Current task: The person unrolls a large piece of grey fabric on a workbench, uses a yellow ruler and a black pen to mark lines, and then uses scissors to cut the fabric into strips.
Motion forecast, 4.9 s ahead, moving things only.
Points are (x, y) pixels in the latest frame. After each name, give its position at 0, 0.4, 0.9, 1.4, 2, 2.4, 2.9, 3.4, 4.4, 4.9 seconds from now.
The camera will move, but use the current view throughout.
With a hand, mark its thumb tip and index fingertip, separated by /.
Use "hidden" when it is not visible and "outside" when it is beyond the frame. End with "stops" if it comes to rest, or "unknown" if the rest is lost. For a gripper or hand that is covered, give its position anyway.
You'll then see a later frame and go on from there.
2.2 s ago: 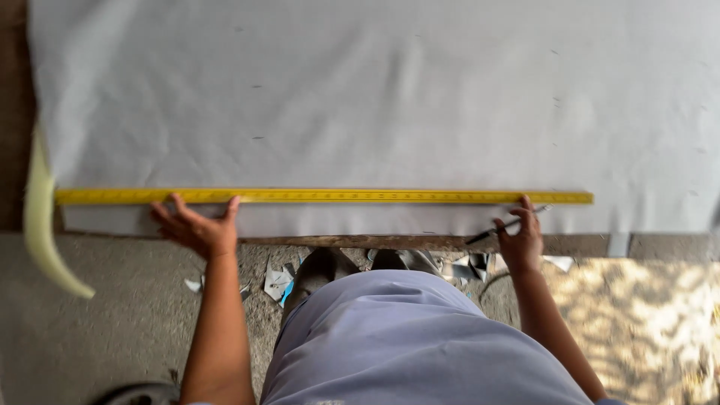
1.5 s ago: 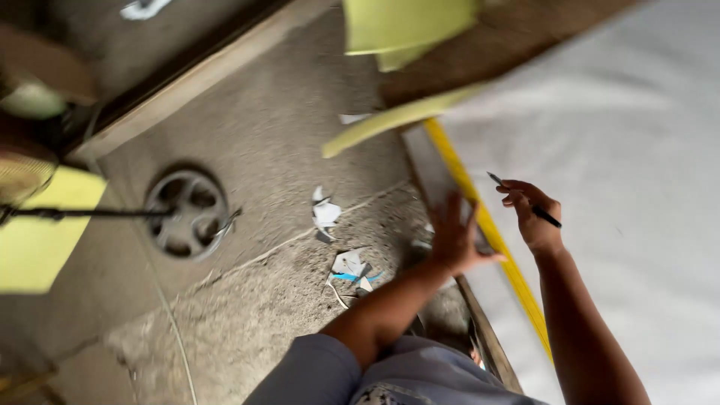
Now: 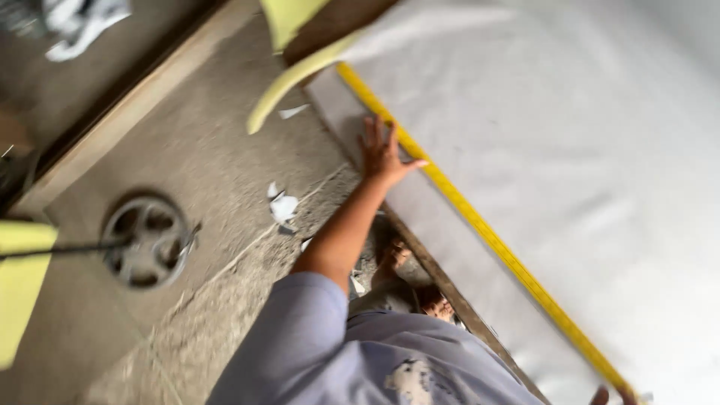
yellow ruler: (486, 231) (510, 225) (498, 208) (500, 207) (462, 165) (544, 240) (508, 213) (547, 198) (560, 203) (537, 189)
black pen: hidden (652, 400) (631, 404) (660, 399) (443, 96) (472, 152) outside outside (483, 72) outside
left hand: (421, 166)/(393, 122) (443, 152)/(416, 110) (439, 150)/(419, 108) (437, 152)/(417, 109) (445, 156)/(416, 108) (443, 157)/(417, 110) (446, 149)/(419, 105) (481, 130)/(453, 86) (471, 134)/(460, 90) (485, 125)/(460, 86)
right hand: (593, 371)/(605, 365) (622, 385)/(643, 380) (617, 391)/(637, 386) (642, 384)/(661, 382) (433, 90)/(427, 86) (464, 148)/(461, 150) outside (718, 404)/outside (473, 65)/(468, 74) outside

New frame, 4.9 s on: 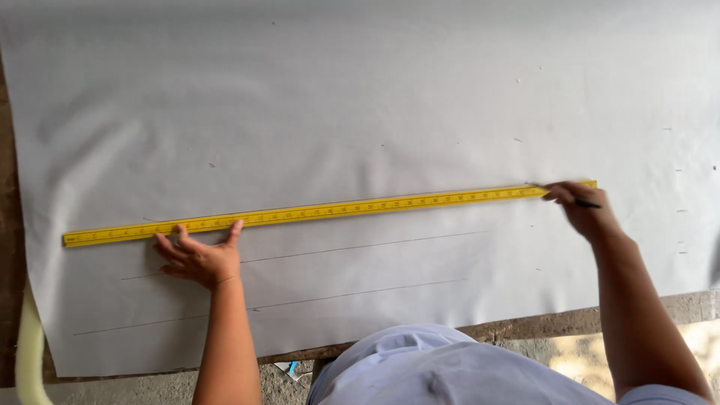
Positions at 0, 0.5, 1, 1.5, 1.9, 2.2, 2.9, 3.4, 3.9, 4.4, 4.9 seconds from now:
yellow ruler: (332, 210) (370, 171) (333, 170) (347, 166) (331, 167) (344, 166) (381, 197) (500, 255) (517, 243) (533, 255) (542, 272)
black pen: (568, 197) (569, 168) (567, 165) (422, 127) (174, 162) (406, 151) (482, 213) (583, 293) outside outside outside
large grey fabric sheet: (366, 169) (366, 169) (366, 169) (366, 169) (366, 169) (366, 169) (367, 165) (437, 171) (632, 225) (632, 225) (562, 238)
left hand: (240, 221)/(180, 228) (242, 185)/(178, 187) (240, 180)/(179, 181) (244, 183)/(178, 182) (244, 181)/(179, 179) (243, 178)/(176, 181) (168, 221)/(116, 226) (231, 227)/(200, 222) (513, 270)/(504, 248) (521, 270)/(504, 248) (515, 280)/(516, 266)
right hand: (551, 189)/(539, 192) (552, 165)/(558, 154) (554, 166)/(556, 152) (413, 120)/(401, 111) (154, 171)/(157, 173) (388, 154)/(382, 157) (473, 211)/(472, 201) (581, 291)/(574, 277) outside outside outside

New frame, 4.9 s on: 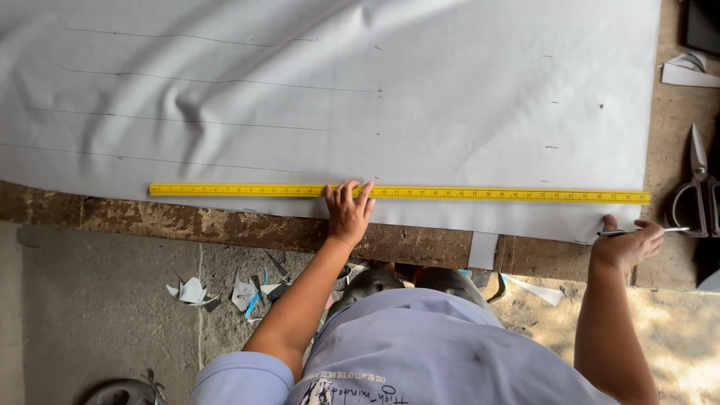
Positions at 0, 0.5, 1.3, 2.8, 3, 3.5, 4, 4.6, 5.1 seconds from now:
yellow ruler: (399, 194) (385, 193) (418, 200) (413, 201) (415, 203) (420, 206) (398, 203) (405, 211) (408, 161)
black pen: (641, 232) (639, 227) (630, 233) (651, 218) (656, 218) (395, 180) (453, 199) (635, 220) (614, 167)
large grey fabric sheet: (326, 107) (352, 97) (356, 118) (363, 127) stops
left hand: (373, 198)/(371, 182) (367, 200)/(372, 186) (352, 192)/(312, 181) (362, 202)/(314, 196) (363, 203)/(313, 197) (365, 205)/(313, 201) (360, 203)/(310, 196) (351, 215)/(304, 206) (349, 160)/(297, 155)
right hand: (620, 226)/(639, 224) (615, 216)/(637, 218) (624, 229)/(634, 229) (619, 211)/(644, 209) (633, 204)/(648, 203) (386, 180)/(378, 180) (454, 204)/(453, 206) (616, 228)/(618, 218) (601, 173)/(598, 168)

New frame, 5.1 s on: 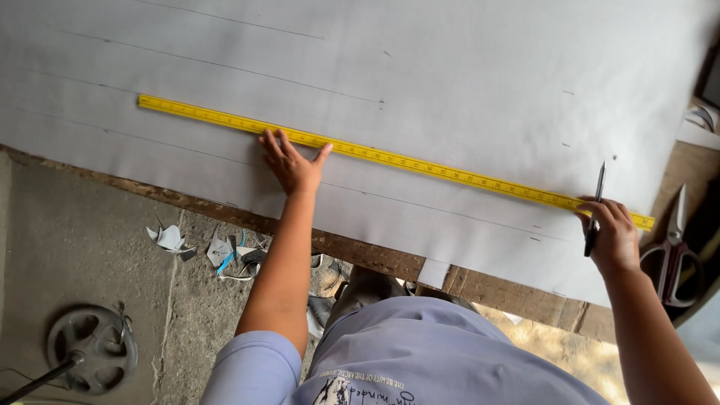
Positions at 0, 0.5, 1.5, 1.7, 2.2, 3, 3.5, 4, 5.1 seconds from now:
yellow ruler: (388, 159) (365, 159) (368, 166) (364, 164) (381, 130) (385, 132) (393, 137) (372, 131) (399, 92)
black pen: (595, 208) (603, 208) (634, 222) (633, 222) (633, 174) (620, 149) (389, 99) (662, 184) (621, 109)
left hand: (330, 145)/(276, 129) (333, 151)/(281, 132) (331, 146)/(276, 131) (331, 144)/(276, 128) (338, 109)/(284, 93) (345, 106)/(287, 88) (345, 108)/(291, 91) (343, 105)/(286, 87) (347, 60)/(288, 44)
right hand: (581, 211)/(579, 206) (580, 204)/(583, 195) (610, 212)/(599, 205) (611, 221)/(616, 210) (613, 169)/(620, 160) (603, 131)/(606, 119) (381, 94)/(384, 99) (650, 159)/(649, 153) (591, 102)/(603, 89)

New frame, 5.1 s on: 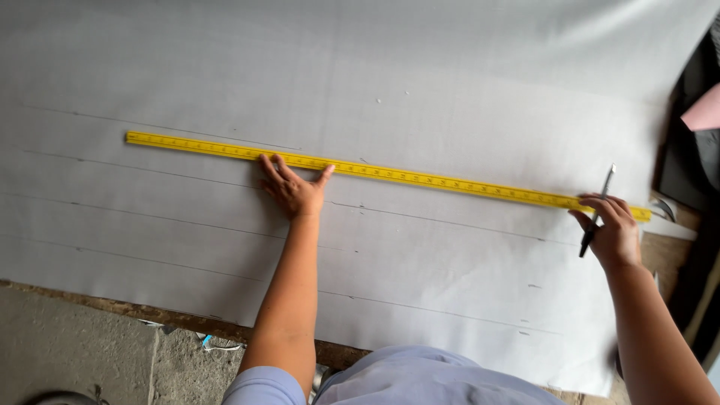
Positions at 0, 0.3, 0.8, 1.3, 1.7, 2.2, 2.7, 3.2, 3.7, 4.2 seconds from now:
yellow ruler: (382, 173) (385, 172) (380, 170) (373, 186) (342, 248) (617, 204) (448, 16) stops
black pen: (597, 211) (481, 165) (431, 173) (555, 210) (502, 273) (654, 193) (602, 184) stops
scissors with dark handles: (653, 334) (653, 334) (653, 334) (653, 334) (653, 334) (653, 334) (643, 339) (700, 369) outside (686, 399)
large grey fabric sheet: (343, 169) (343, 169) (343, 169) (343, 169) (343, 169) (343, 169) (343, 169) (461, 243) (498, 251) (513, 237)
left hand: (331, 166)/(272, 156) (334, 167)/(277, 153) (334, 167)/(280, 152) (338, 191)/(289, 179) (397, 333)/(365, 310) (393, 346)/(372, 324) outside/(575, 390) (594, 355)/(596, 357) (611, 375)/(616, 383) (615, 387)/(620, 395)
right hand: (569, 208)/(580, 199) (458, 150)/(451, 146) (421, 170)/(421, 173) (553, 211)/(551, 201) (496, 296)/(501, 284) (630, 245)/(672, 221) (617, 347)/(653, 327) (700, 387)/(676, 356) outside/(701, 403) outside/(669, 398)

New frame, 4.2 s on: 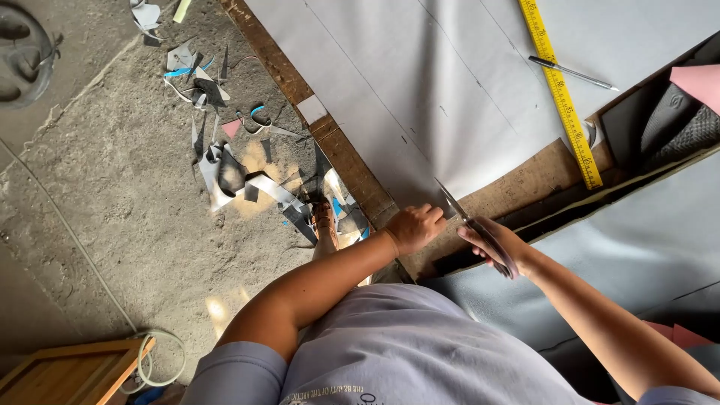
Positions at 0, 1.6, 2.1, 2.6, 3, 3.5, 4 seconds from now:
scissors with dark handles: (477, 231) (357, 79) (311, 18) outside outside outside outside
large grey fabric sheet: (467, 79) (372, 13) outside outside outside outside outside
left hand: (436, 222)/(434, 227) (215, 248)/(217, 242) unknown
right hand: (457, 228)/(466, 237) (327, 76)/(340, 86) (271, 9)/(290, 22) outside outside outside outside

